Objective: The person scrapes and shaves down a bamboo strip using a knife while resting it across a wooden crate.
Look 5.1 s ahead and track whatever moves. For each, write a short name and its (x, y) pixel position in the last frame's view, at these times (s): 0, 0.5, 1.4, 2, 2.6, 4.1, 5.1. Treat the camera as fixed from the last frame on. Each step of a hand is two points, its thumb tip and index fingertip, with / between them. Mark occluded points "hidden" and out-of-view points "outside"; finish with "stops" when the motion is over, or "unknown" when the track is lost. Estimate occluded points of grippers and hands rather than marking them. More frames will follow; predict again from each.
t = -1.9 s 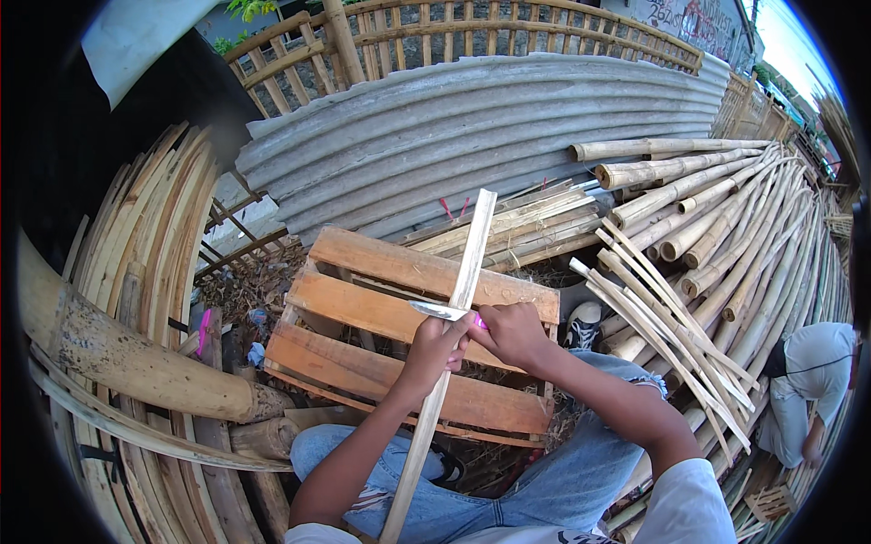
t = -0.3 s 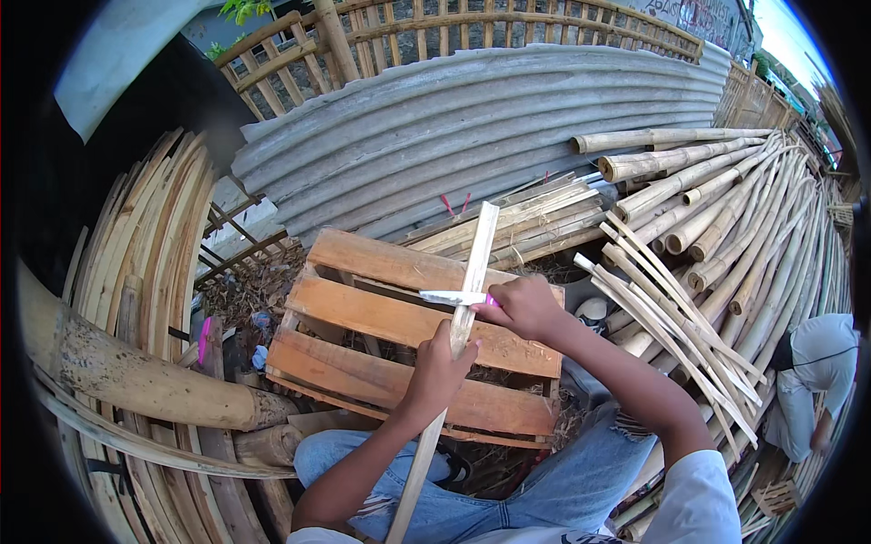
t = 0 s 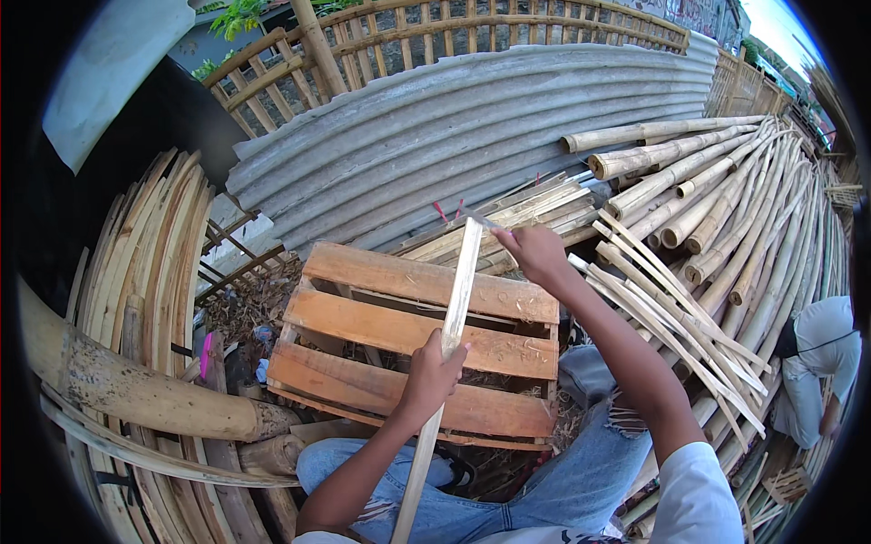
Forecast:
knife with pink handle: (498, 233) (499, 243) (467, 277) (474, 318) (475, 317) (459, 356) (461, 359)
left hand: (470, 345)/(460, 349) (459, 338)/(447, 338) (470, 345)/(449, 339) (442, 322)/(465, 350) (448, 325)/(468, 352) (465, 371)/(454, 374) (474, 383)/(458, 385)
right hand: (490, 251)/(512, 261) (500, 251)/(518, 271) (471, 283)/(501, 280) (474, 311)/(508, 314) (483, 299)/(514, 298) (462, 359)/(484, 360) (464, 357)/(490, 351)

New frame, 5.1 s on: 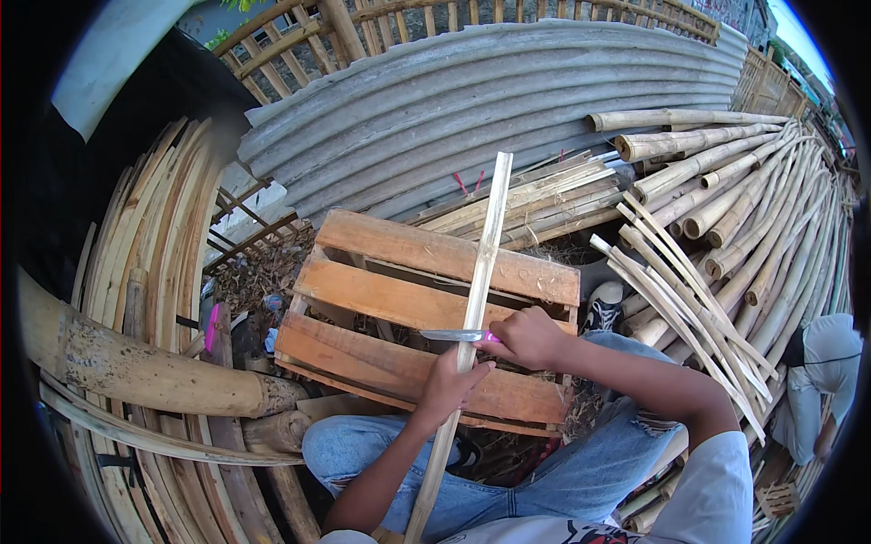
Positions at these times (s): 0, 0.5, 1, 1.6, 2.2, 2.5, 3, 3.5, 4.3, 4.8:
long pale bamboo strip: (468, 343) (466, 351) (465, 338) (479, 358) (464, 346) (479, 363) (475, 344) (482, 348) (483, 352) (495, 336)
knife with pink handle: (480, 336) (588, 202) (489, 304) (547, 216) (490, 285) (540, 226) (526, 249) (536, 237) (535, 240) (550, 232)
left hand: (493, 362)/(476, 363) (489, 372)/(472, 374) (490, 369)/(471, 364) (497, 375)/(482, 372) (485, 361)/(471, 363) (497, 375)/(481, 376) (495, 363)/(480, 364) (476, 351)/(472, 326) (430, 326)/(422, 307) (505, 371)/(497, 372)
right hand: (483, 334)/(510, 329) (577, 203)/(594, 220) (485, 323)/(516, 321) (540, 224)/(562, 244) (480, 304)/(510, 308) (532, 234)/(556, 250) (501, 266)/(510, 274) (507, 264)/(529, 258) (506, 265)/(528, 262) (548, 235)/(551, 258)

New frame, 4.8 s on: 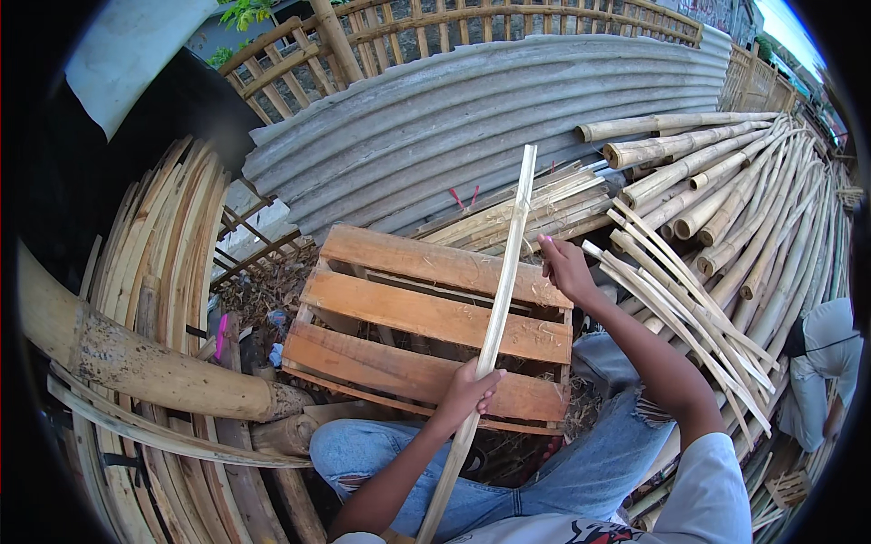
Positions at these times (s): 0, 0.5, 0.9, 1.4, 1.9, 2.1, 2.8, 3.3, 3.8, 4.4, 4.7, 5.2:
long pale bamboo strip: (493, 340) (469, 335) (477, 339) (475, 332) (480, 345) (482, 342) (472, 337) (483, 325) (469, 331) (473, 333) (475, 330) (469, 325)
knife with pink handle: (540, 241) (483, 328) (519, 277) (480, 340) (531, 242) (518, 265) (519, 245) (523, 217) (503, 248) (499, 279) (502, 287) (506, 261)
left hand: (503, 373)/(496, 374) (482, 353)/(480, 359) (485, 362)/(481, 369) (478, 363)/(472, 376) (482, 370)/(477, 380) (489, 369)/(482, 379) (486, 356)/(480, 364) (491, 358)/(486, 359) (484, 357)/(474, 362) (482, 362)/(474, 368) stops
right hand: (539, 243)/(543, 265) (485, 329)/(509, 329) (518, 283)/(540, 293) (484, 331)/(513, 333) (522, 254)/(545, 270) (524, 270)/(545, 276) (501, 262)/(507, 265) (505, 233)/(517, 245) (497, 267)/(523, 277) (502, 284)/(527, 289) (506, 288)/(530, 293) (506, 272)/(529, 283)

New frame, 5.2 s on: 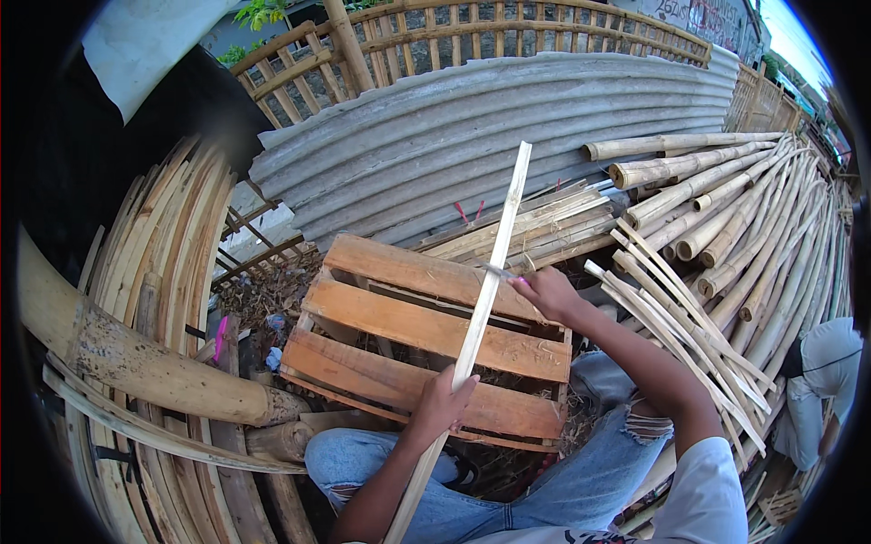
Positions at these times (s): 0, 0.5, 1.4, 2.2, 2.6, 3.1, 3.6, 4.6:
long pale bamboo strip: (472, 340) (479, 352) (466, 354) (486, 346) (477, 355) (482, 346) (484, 351) (477, 385)
knife with pink handle: (512, 277) (548, 237) (511, 247) (539, 259) (498, 330) (497, 339) (527, 274) (507, 348)
left hand: (480, 378)/(472, 384) (486, 377)/(477, 385) (473, 380)/(466, 384) (494, 382)/(492, 382) (489, 380)/(482, 384) (485, 389)/(476, 388) (485, 394)/(478, 391) (495, 392)/(485, 384)
right hand: (512, 289)/(534, 300) (547, 241)/(563, 259) (509, 262)/(531, 274) (513, 282)/(526, 280) (499, 330)/(525, 340) (497, 335)/(521, 333) (521, 289)/(544, 303) (506, 346)/(532, 357)

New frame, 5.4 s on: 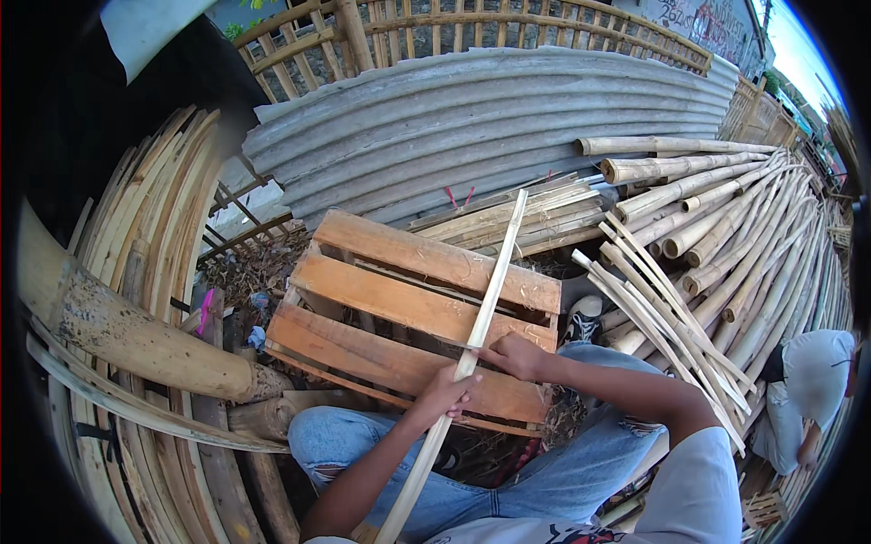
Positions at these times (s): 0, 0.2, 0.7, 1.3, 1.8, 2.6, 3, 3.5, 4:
long pale bamboo strip: (467, 362) (469, 360) (466, 356) (466, 359) (471, 359) (481, 352) (476, 353) (468, 357) (467, 355)
knife with pink handle: (480, 351) (499, 302) (480, 333) (521, 263) (518, 264) (517, 294) (519, 286) (510, 311) (535, 263)
left hand: (481, 377)/(472, 382) (482, 375)/(474, 377) (478, 379)/(469, 382) (479, 368)/(470, 372) (485, 372)/(477, 369) (473, 368)/(475, 387) (461, 373)/(468, 399) (456, 372)/(463, 398) (453, 359)/(462, 385)
right hand: (477, 350)/(498, 361) (493, 309)/(513, 324) (483, 328)/(500, 338) (515, 274)/(529, 281) (496, 287)/(501, 285) (507, 302)/(527, 316) (514, 295)/(535, 312) (516, 307)/(536, 320) (531, 263)/(551, 277)

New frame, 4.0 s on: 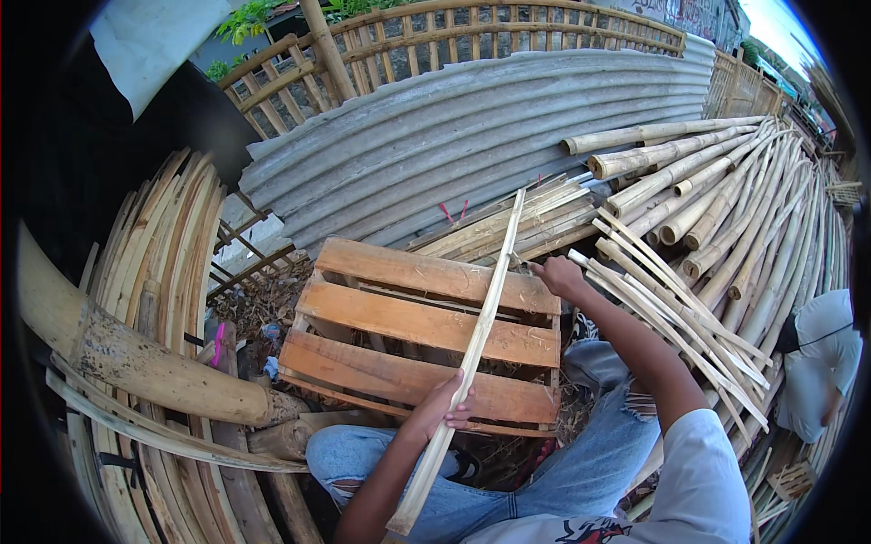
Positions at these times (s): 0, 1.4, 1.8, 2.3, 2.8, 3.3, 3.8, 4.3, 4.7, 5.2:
long pale bamboo strip: (471, 362) (447, 392) (463, 407) (466, 426) (463, 422) (476, 423) (462, 417) (475, 416) (483, 412) (489, 413)
knife with pink handle: (532, 265) (473, 335) (498, 287) (536, 263) (514, 312) (574, 257) (499, 319) (530, 290) (540, 280) (553, 264)
left hand: (458, 366)/(469, 391) (412, 447)/(427, 473) (447, 434)/(461, 458) (445, 452)/(461, 476) (442, 442)/(458, 467) (442, 475)/(457, 502) (426, 476)/(435, 497) (442, 461)/(450, 482) (437, 484)/(443, 506) (428, 501)/(435, 524)
right hand: (528, 266)/(550, 277) (477, 329)/(505, 337) (497, 292)/(519, 298) (532, 265)/(554, 278) (509, 314)/(532, 321) (566, 257)/(587, 268) (502, 325)/(523, 329) (518, 297)/(541, 302) (535, 282)/(558, 291) (543, 272)/(567, 277)

